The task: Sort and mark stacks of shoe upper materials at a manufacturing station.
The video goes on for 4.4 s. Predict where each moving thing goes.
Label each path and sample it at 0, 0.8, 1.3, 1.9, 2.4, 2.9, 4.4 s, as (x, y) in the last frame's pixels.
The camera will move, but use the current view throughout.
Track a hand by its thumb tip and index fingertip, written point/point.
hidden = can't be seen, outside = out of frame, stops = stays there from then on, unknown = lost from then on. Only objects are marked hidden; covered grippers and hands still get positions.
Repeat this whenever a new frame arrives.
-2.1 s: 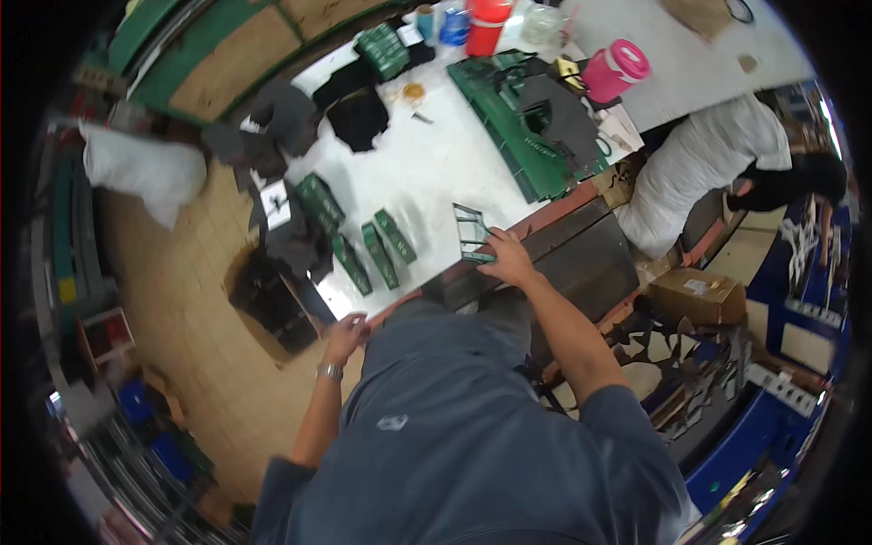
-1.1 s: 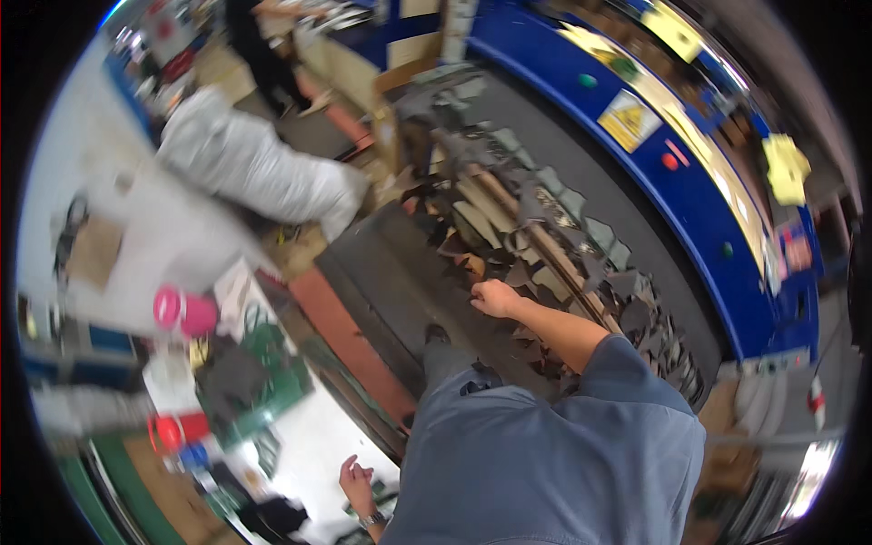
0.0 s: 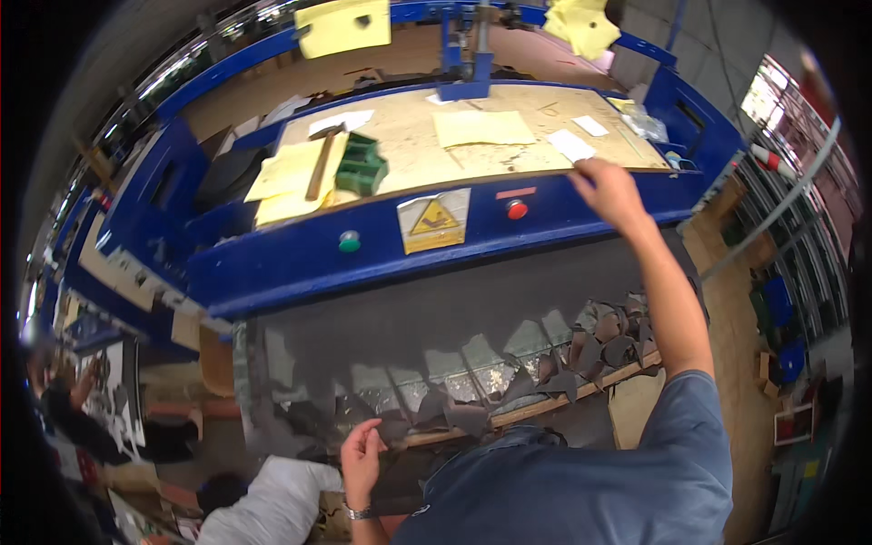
light green pen: hidden (594, 97) (505, 102) (505, 111) (499, 114) (571, 93) hidden
left hand: (375, 432)/(379, 424) (475, 169)/(460, 150) (478, 170)/(466, 151) (479, 168)/(468, 149) unknown
right hand: (575, 178)/(578, 172) (593, 100)/(586, 89) (476, 93)/(479, 101) (479, 115)/(476, 115) (475, 127)/(477, 131) (564, 93)/(561, 88) (533, 107)/(538, 98)

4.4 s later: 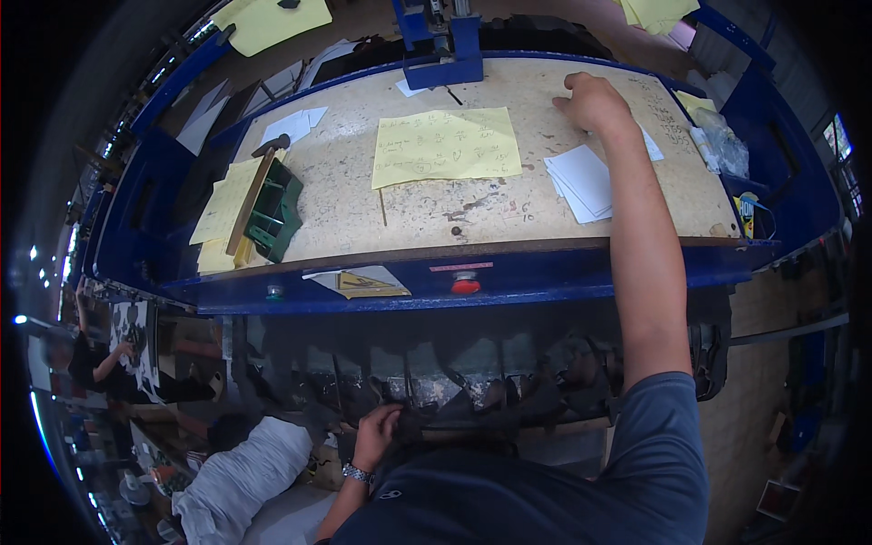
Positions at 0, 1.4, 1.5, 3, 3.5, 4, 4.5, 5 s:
stack of gray shoe upper pieces: hidden outside outside outside outside outside (332, 492) (340, 498)
left hand: (399, 417)/(400, 411) outside/(498, 540) (503, 542)/(510, 536) outside outside outside (354, 484)/(346, 468) (371, 462)/(324, 433)
right hand: (560, 102)/(572, 88) (424, 479)/(415, 469) (404, 492)/(399, 482) outside outside outside (357, 507)/(327, 480) (375, 493)/(341, 487)

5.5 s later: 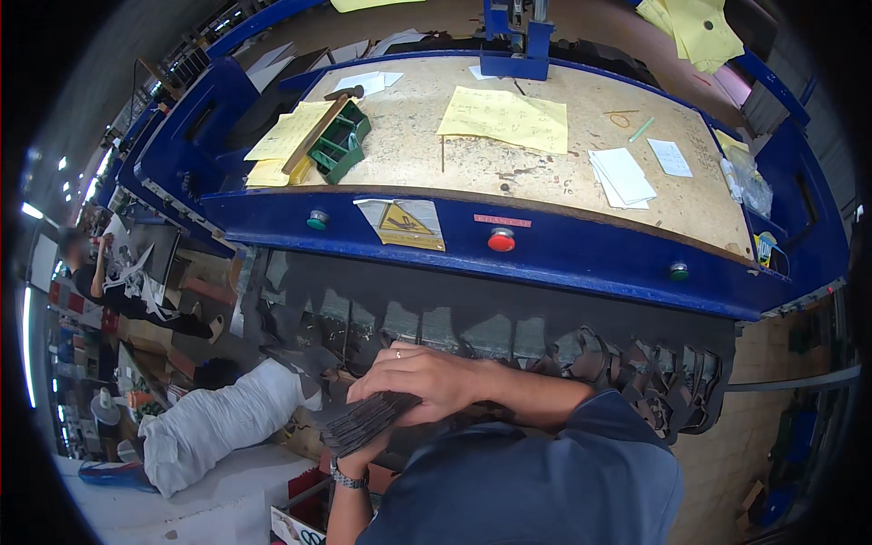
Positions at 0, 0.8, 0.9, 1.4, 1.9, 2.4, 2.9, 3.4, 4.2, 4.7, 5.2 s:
stack of gray shoe upper pieces: (365, 420) (365, 415) (361, 413) (348, 421) (349, 415) (347, 399) (374, 368) (428, 345) (381, 371) (378, 354) (342, 424)
white paper slip: (623, 176) (623, 176) (623, 176) (623, 176) (623, 176) (623, 176) (624, 169) (430, 299) (373, 345) (385, 376) (339, 442)
yellow rubber band: (620, 120) (620, 120) (620, 120) (620, 120) (620, 120) (620, 120) (620, 120) (620, 120) (625, 118) (534, 211) (360, 383)
left hand: (394, 419)/(384, 396) (375, 425)/(358, 406) (365, 425)/(351, 413) (339, 419)/(338, 413) (331, 414)/(332, 409) (324, 398)/(329, 390) (368, 352)/(377, 349) (420, 319)/(434, 325) (373, 350)/(381, 343) (383, 390)/(387, 355) (339, 451)/(341, 424)
right hand: (398, 427)/(365, 399) (444, 156)/(486, 147) (443, 158)/(485, 154) (449, 154)/(489, 145) (488, 142)/(512, 122) (635, 154)/(648, 154) (636, 164)/(648, 170) (441, 296)/(437, 260) (626, 121)/(632, 120) (422, 314)/(413, 306) (395, 344)/(359, 325)

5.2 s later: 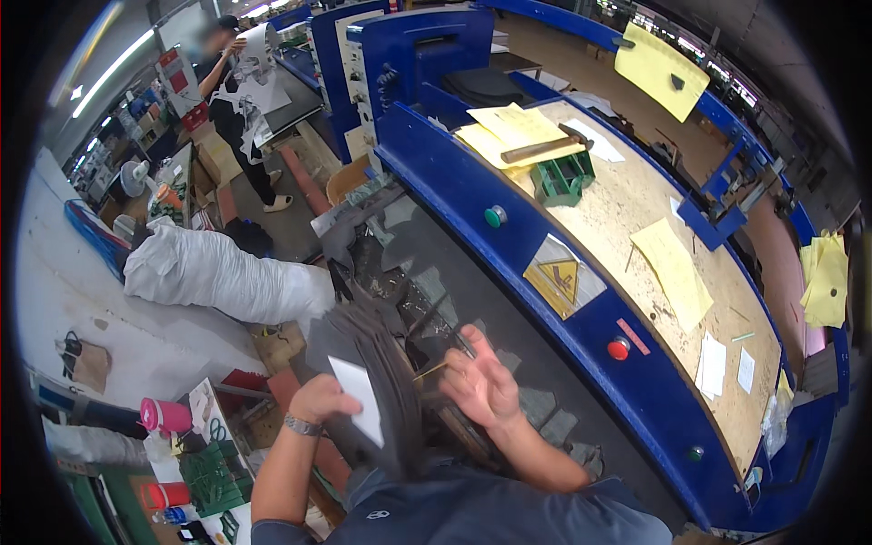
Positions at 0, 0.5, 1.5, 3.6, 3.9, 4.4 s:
stack of gray shoe upper pieces: (371, 386) (364, 417) (279, 516) outside outside (292, 534)
white paper slip: (358, 399) (397, 426) (262, 505) outside outside (276, 523)
yellow rubber band: (429, 369) (380, 365) (258, 483) (265, 542) hidden hidden
left hand: (355, 407)/(369, 385) (402, 427)/(404, 393) (265, 511)/(279, 500) outside outside (279, 537)/(280, 527)
right hand: (497, 365)/(469, 324) (475, 467)/(382, 276) (264, 484)/(239, 471) (267, 524)/(262, 515) (316, 523)/(314, 511) (343, 526)/(344, 507)

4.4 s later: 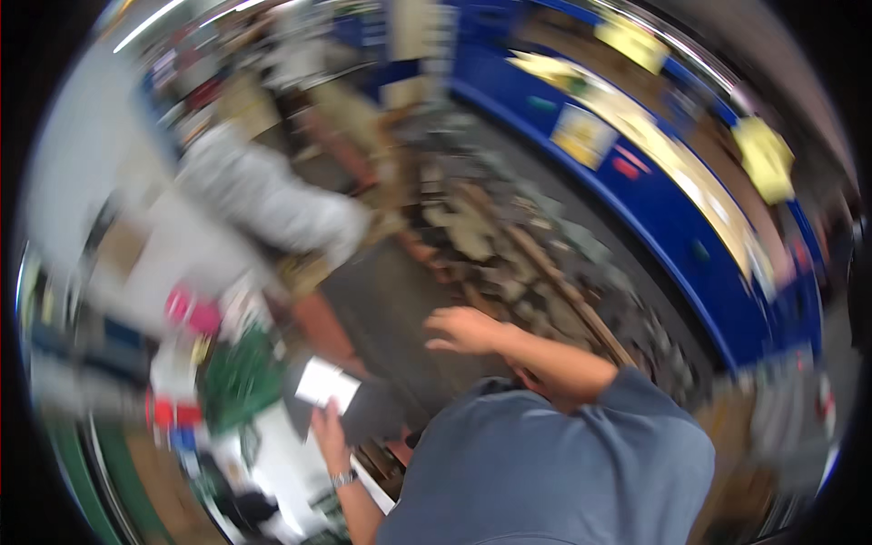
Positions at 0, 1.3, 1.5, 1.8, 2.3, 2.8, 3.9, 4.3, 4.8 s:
light green pen: hidden (619, 258) (612, 277) (610, 281) (603, 278) (607, 278) (609, 276) (616, 276) (586, 231)
stack of gray shoe upper pieces: (343, 402) (560, 306) (561, 305) (561, 305) (564, 300) (563, 301) (560, 306) (566, 301) (429, 344)
white paper slip: (327, 386) (571, 292) (572, 290) (572, 290) (573, 286) (573, 285) (570, 291) (574, 286) (419, 323)
left hand: (329, 404)/(327, 397) (570, 292)/(547, 302) (573, 289)/(549, 302) (574, 289)/(550, 301) (576, 285)/(565, 292) (575, 285)/(563, 295) (573, 291)/(548, 302) (571, 289)/(553, 298) (445, 345)/(423, 343)
right hand: (433, 349)/(433, 331) (621, 258)/(615, 252) (597, 273)/(595, 268) (592, 275)/(590, 269) (586, 270)/(588, 266) (591, 271)/(590, 268) (588, 271)/(589, 272) (595, 268)/(596, 266) (566, 232)/(564, 234)

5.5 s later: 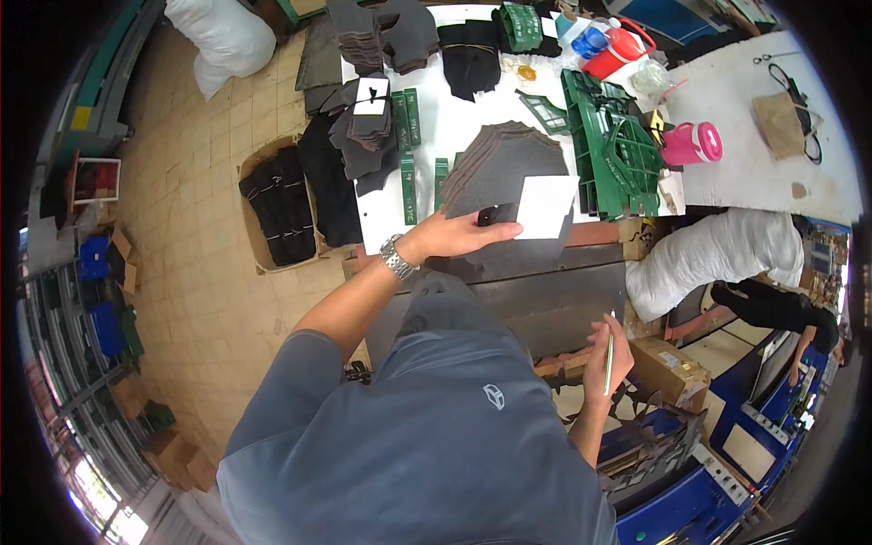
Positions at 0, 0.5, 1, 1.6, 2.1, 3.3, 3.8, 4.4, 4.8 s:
light green pen: (609, 356) (625, 317) (648, 343) (625, 288) (573, 256) (559, 285) (580, 323) (573, 384) outside
stack of gray shoe upper pieces: (507, 198) (524, 181) (616, 321) (515, 218) (356, 104) (358, 96) (358, 96) hidden hidden
white paper slip: (545, 207) (569, 182) (558, 199) (546, 216) (368, 80) (364, 70) (364, 70) hidden hidden
left hand: (515, 233)/(508, 220) (545, 212)/(509, 196) (592, 317)/(627, 287) (519, 240)/(514, 207) (359, 94)/(353, 93) (358, 108)/(361, 104) (479, 218)/(486, 216) (509, 215)/(512, 215) (592, 320)/(590, 318)
right hand: (606, 329)/(606, 320) (618, 290)/(615, 282) (637, 328)/(651, 288) (603, 279)/(614, 253) (552, 244)/(560, 225) (552, 279)/(555, 274) (574, 303)/(574, 300) (579, 377)/(583, 374) outside

